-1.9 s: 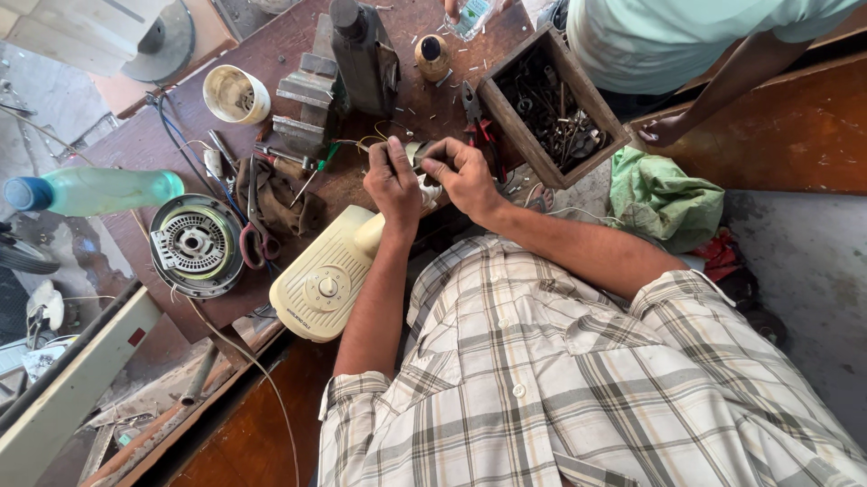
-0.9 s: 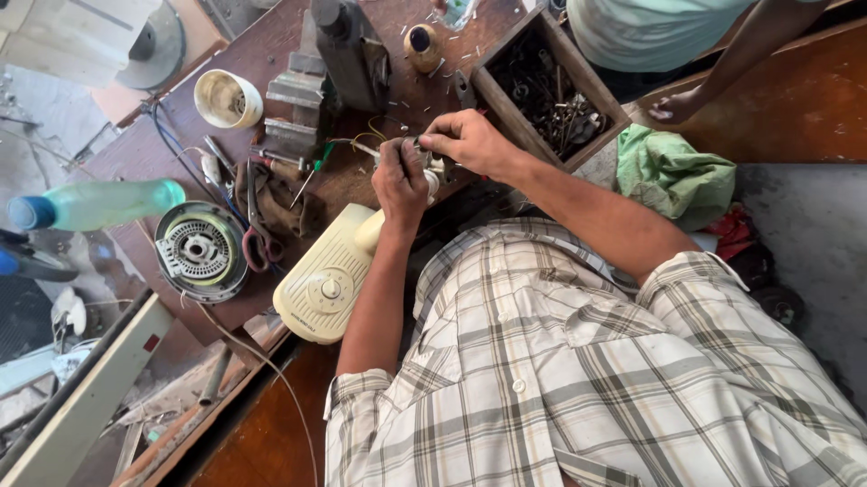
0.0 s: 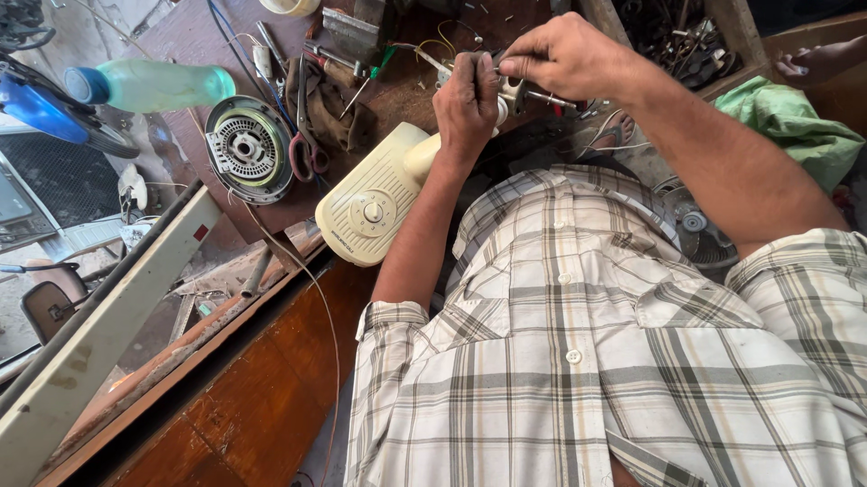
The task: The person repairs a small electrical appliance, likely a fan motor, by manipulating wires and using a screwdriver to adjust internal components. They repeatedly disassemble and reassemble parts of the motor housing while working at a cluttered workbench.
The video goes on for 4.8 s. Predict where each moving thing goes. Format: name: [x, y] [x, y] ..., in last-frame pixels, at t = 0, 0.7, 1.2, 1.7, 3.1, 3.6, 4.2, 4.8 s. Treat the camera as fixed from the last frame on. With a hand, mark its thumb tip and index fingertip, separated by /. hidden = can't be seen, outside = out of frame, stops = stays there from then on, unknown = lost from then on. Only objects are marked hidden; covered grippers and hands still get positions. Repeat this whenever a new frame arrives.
cream fan body with exposed motor: [421, 160] [422, 158] [418, 159] [416, 161] [418, 160] [418, 157] [416, 158] [442, 155]
left hand: [491, 59]/[488, 65] [496, 56]/[492, 65] [489, 54]/[485, 61] [453, 50]/[450, 41] [453, 48]/[447, 34] [457, 47]/[455, 41] [476, 57]/[475, 51] [481, 68]/[480, 56]
right hand: [508, 71]/[505, 59] [513, 76]/[509, 60] [517, 68]/[522, 51] [522, 83]/[518, 71] [508, 77]/[514, 66] [510, 77]/[515, 67] stops

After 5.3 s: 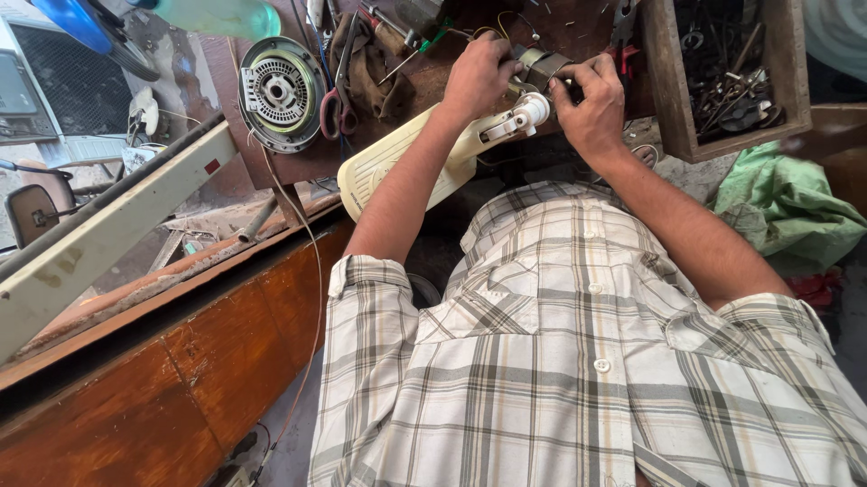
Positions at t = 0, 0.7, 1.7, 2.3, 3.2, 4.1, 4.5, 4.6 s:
cream fan body with exposed motor: [467, 142] [469, 140] [508, 134] [477, 140] [473, 147] stops
left hand: [520, 66]/[510, 57] [510, 40]/[513, 46] outside [523, 40]/[519, 35] [529, 69]/[524, 64] stops

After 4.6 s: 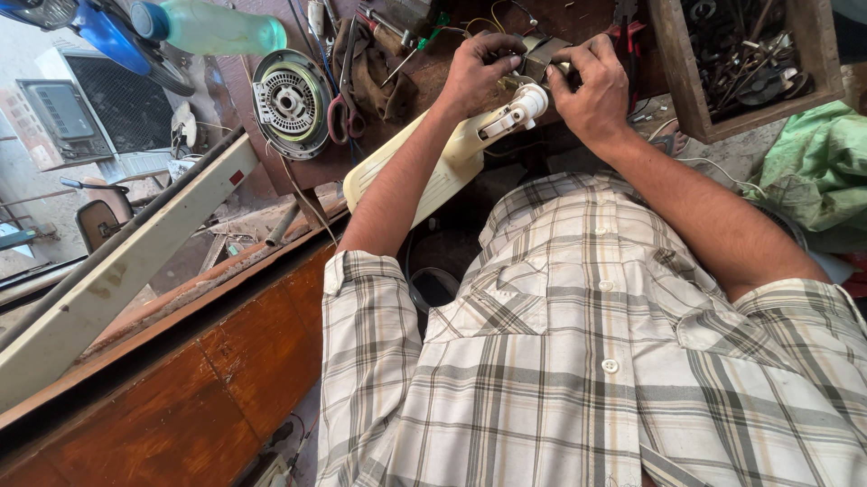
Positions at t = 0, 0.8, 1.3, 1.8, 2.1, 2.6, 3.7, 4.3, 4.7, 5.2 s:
right hand: [550, 72]/[561, 58] [552, 72]/[561, 62] [554, 74]/[561, 62] [552, 73]/[559, 63] [553, 89]/[555, 63] [548, 103]/[555, 64] [552, 72]/[556, 62] stops

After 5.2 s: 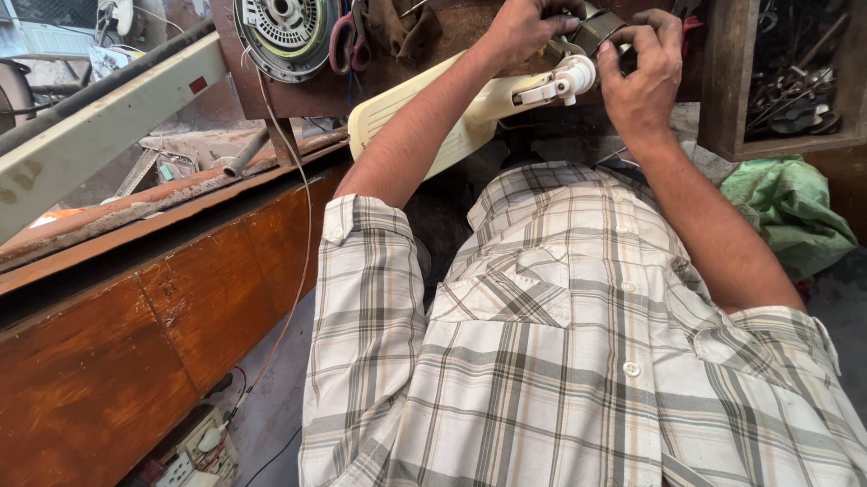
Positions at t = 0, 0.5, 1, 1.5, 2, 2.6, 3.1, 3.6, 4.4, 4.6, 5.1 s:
cream fan body with exposed motor: [494, 101] [494, 99] [496, 101] [496, 101] [495, 97] [493, 106] [494, 102] [486, 105] [517, 118] [530, 128] [530, 108]
green-handled screwdriver: [417, 7] [417, 7] [417, 7] [417, 7] [417, 7] [417, 7] [417, 7] [417, 7] outside outside outside
left hand: [578, 22]/[580, 14] [577, 18]/[584, 5] [553, 28]/[577, 7] [553, 37]/[571, 20] [560, 30]/[581, 15] [561, 21]/[576, 11] [556, 28]/[575, 13] [547, 18]/[553, 0] [469, 52]/[462, 37] [599, 67]/[609, 50] [619, 21]/[629, 5]
right hand: [609, 56]/[623, 43] [606, 66]/[616, 40] [593, 81]/[618, 40] [592, 84]/[617, 44] [594, 82]/[615, 41] [596, 81]/[617, 37] [600, 80]/[610, 38] [600, 82]/[608, 41] [639, 81]/[670, 35] [663, 98]/[677, 66] [719, 102]/[729, 89]

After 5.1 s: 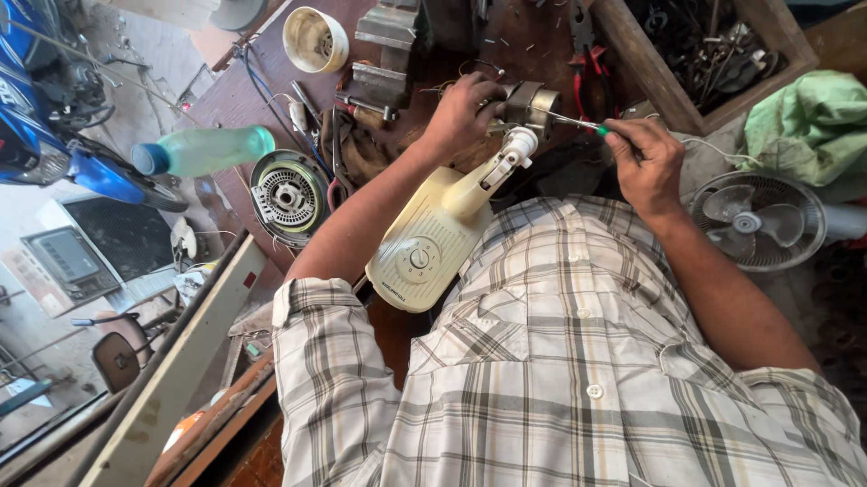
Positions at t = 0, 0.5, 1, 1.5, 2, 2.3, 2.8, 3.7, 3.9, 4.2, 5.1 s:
cream fan body with exposed motor: [467, 198] [465, 198] [464, 196] [466, 199] [464, 197] [462, 200] [463, 217] [458, 239] [461, 243] [457, 242] [466, 225]
green-handled screwdriver: [596, 127] [590, 125] [588, 123] [589, 113] [589, 108] [581, 113] [560, 116] [553, 114] [531, 117] [550, 122] [578, 111]
left hand: [501, 107]/[502, 93] [497, 111]/[497, 99] [497, 110]/[497, 100] [494, 113]/[497, 103] [492, 113]/[495, 103] [487, 118]/[487, 101] [506, 170]/[475, 119] [527, 191]/[476, 126] [527, 189]/[476, 124] [531, 194]/[475, 125] [529, 131]/[487, 126]
right hand: [608, 133]/[610, 121] [601, 137]/[604, 123] [600, 135]/[601, 123] [612, 107]/[617, 93] [612, 105]/[619, 86] [595, 111]/[598, 105] [575, 128]/[578, 107] [577, 120]/[550, 116] [568, 130]/[556, 119] [563, 131]/[559, 117] [556, 113]/[560, 121]

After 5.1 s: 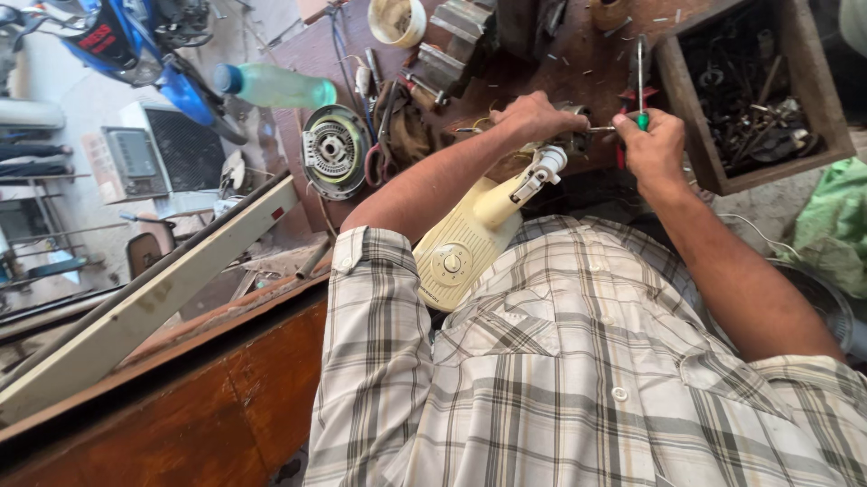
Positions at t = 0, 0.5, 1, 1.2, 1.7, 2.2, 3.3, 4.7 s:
cream fan body with exposed motor: [497, 206] [469, 219] [500, 185] [499, 173] [517, 177] [513, 181] [511, 185] [511, 175]
green-handled screwdriver: [641, 114] [544, 213] [623, 186] [612, 204] [598, 185] [601, 179] [616, 173] [628, 185]
left hand: [585, 128]/[544, 116] [491, 189]/[460, 121] [542, 176]/[480, 101] [543, 164]/[485, 103] [546, 163]/[491, 114] [547, 163]/[493, 113] [554, 165]/[502, 107] [572, 180]/[526, 115]
right hand: [616, 116]/[618, 125] [521, 223]/[528, 190] [614, 205]/[630, 166] [604, 216]/[621, 191] [603, 201]/[607, 186] [623, 190]/[647, 154] [633, 179]/[667, 143] [617, 193]/[605, 161]

